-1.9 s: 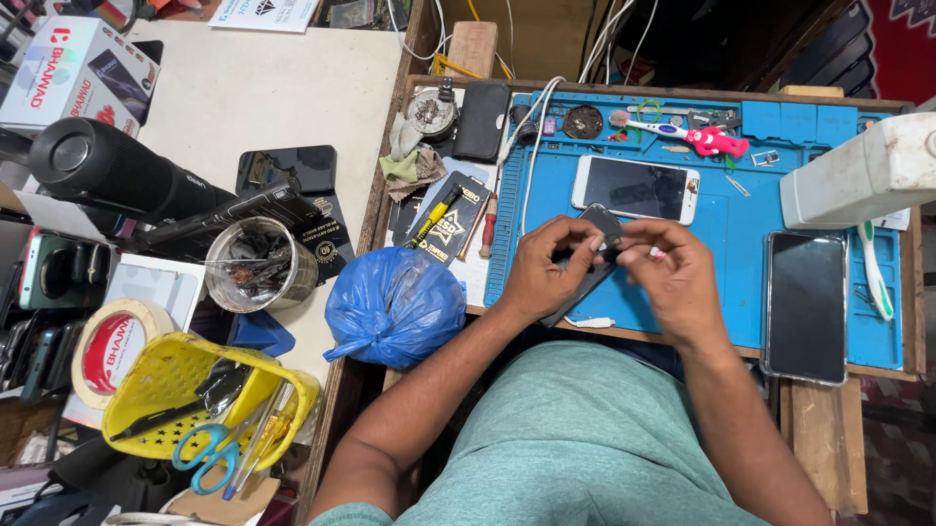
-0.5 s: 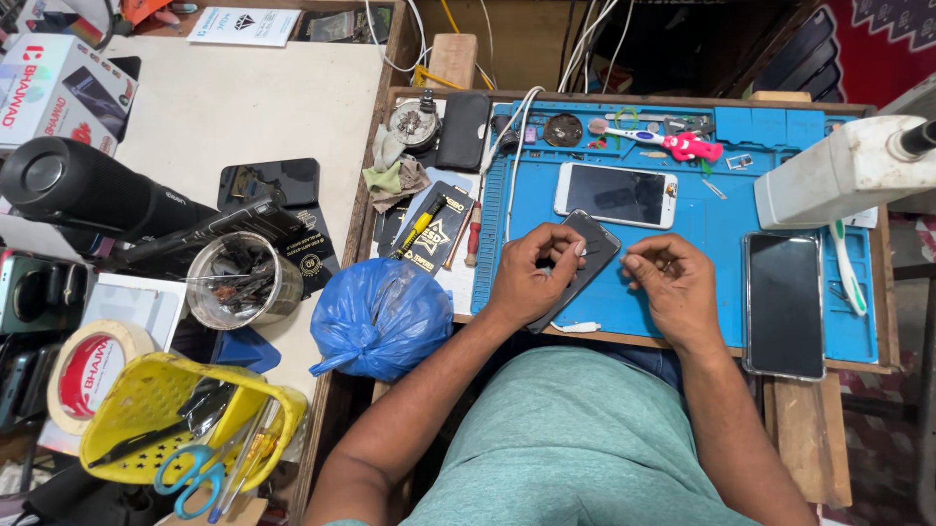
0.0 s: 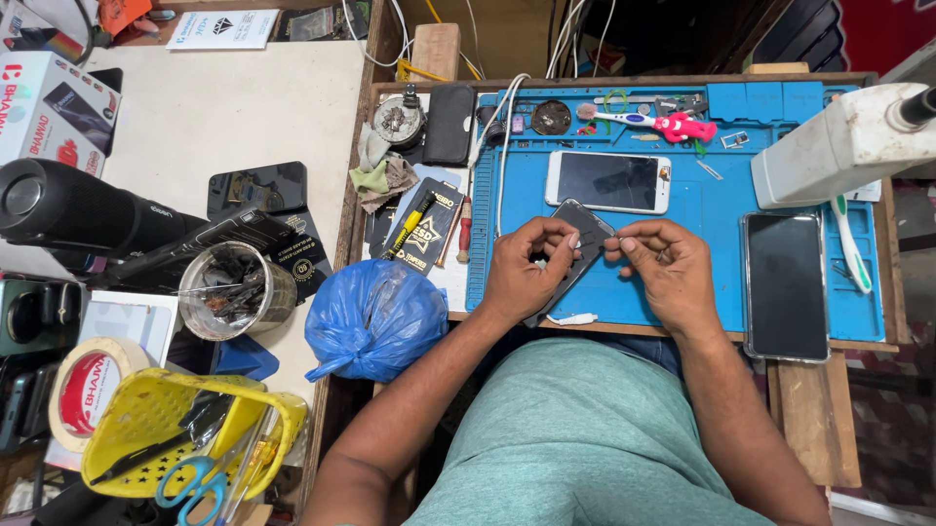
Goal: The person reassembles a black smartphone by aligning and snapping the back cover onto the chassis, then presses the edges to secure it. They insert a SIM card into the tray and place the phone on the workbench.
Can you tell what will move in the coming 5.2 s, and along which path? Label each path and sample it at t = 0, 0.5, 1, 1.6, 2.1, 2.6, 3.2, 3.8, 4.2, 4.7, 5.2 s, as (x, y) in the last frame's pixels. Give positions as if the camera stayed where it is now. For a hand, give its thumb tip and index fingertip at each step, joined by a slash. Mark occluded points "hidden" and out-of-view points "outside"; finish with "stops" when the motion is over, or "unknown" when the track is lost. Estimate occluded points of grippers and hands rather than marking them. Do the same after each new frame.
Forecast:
black smartphone: (566, 260) (566, 260) (566, 260) (566, 260) (566, 260) (566, 260) (566, 260) (566, 260) (548, 269) (561, 265) (616, 259)
red and white SIM card: (614, 238) (620, 233) (602, 236) (615, 234) (591, 239) hidden hidden (551, 235) stops
small SIM tray: (575, 244) (574, 241) (575, 241) (575, 240) (580, 247) (582, 247) (582, 248) (562, 243) (548, 242) (557, 242) (560, 250)
left hand: (575, 241)/(574, 235) (571, 237)/(570, 227) (573, 239)/(571, 228) (572, 240)/(570, 229) (578, 247)/(572, 233) (579, 254)/(576, 239) (579, 257)/(576, 239) (559, 241)/(560, 235) (543, 230)/(544, 228) (551, 237)/(554, 233) (555, 247)/(557, 244)
right hand: (623, 242)/(618, 233) (620, 240)/(623, 222) (605, 245)/(613, 222) (614, 234)/(616, 229) (598, 239)/(599, 222) (596, 244)/(591, 234) (590, 242)/(590, 233) (599, 236)/(605, 222) (565, 295)/(634, 196) (585, 272)/(637, 199) (650, 248)/(635, 206)

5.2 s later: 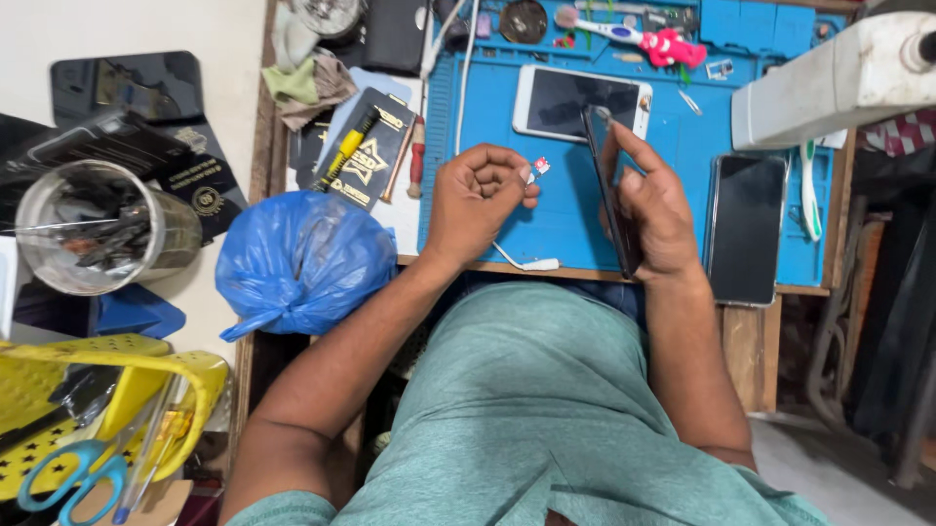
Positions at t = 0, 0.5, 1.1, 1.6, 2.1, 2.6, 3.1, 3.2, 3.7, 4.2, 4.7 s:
black smartphone: (608, 193) (580, 194) (579, 194) (576, 198) (593, 204) (589, 243) (594, 243) (590, 245) (597, 242) (568, 211) (557, 208)
left hand: (525, 173)/(526, 169) (535, 179)/(534, 174) (536, 178)/(534, 175) (534, 189)/(531, 182) (550, 190)/(547, 120) (549, 253)/(577, 142) (552, 237)/(575, 158) (553, 233)/(571, 159) (558, 218)/(569, 153) (518, 171)/(527, 115) (526, 189)/(526, 111)
right hand: (631, 179)/(613, 130) (570, 232)/(602, 125) (563, 233)/(604, 126) (552, 247)/(610, 125) (562, 245)/(606, 116) (577, 283)/(594, 122) (570, 282)/(577, 128) (568, 284)/(577, 130) (555, 270)/(578, 127) (549, 259)/(568, 130) (548, 267)/(567, 130)

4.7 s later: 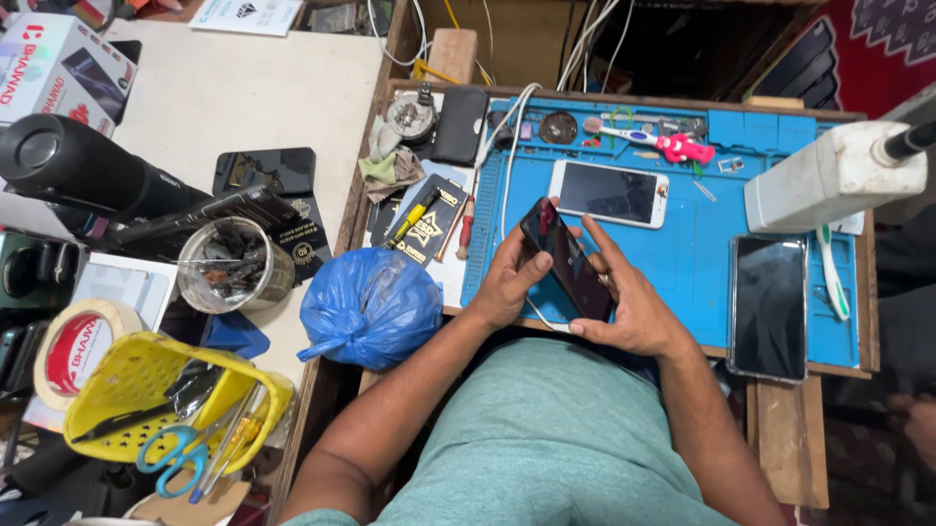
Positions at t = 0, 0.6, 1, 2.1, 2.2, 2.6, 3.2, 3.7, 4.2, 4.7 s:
black smartphone: (567, 264) (567, 262) (562, 261) (564, 252) (560, 256) (547, 256) (548, 256) (546, 262) (567, 259) (620, 211)
left hand: (550, 258)/(554, 202) (544, 252)/(548, 200) (536, 257)/(540, 201) (566, 270)/(573, 260) (565, 270)/(573, 260) (562, 269)/(564, 238) (553, 270)/(551, 233) (563, 291)/(560, 265) (585, 279)/(591, 264) (603, 330)/(604, 306)
right hand: (570, 329)/(587, 217) (565, 326)/(579, 214) (562, 328)/(575, 219) (557, 318)/(583, 225) (555, 318)/(579, 227) (565, 314)/(580, 222) (563, 314)/(587, 221) (567, 319)/(590, 220) (572, 313)/(605, 229) (638, 263)/(647, 188)

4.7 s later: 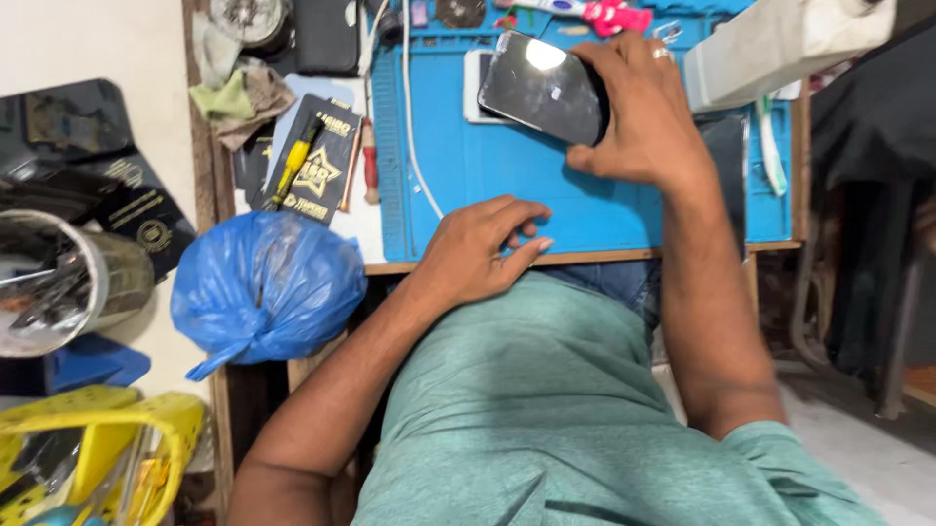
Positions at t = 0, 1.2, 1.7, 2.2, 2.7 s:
black smartphone: (546, 91) (573, 83) stops
right hand: (575, 156)/(577, 56) (606, 132)/(604, 31) (649, 207)/(651, 122) (806, 179)/(818, 151) (785, 184)/(807, 158)

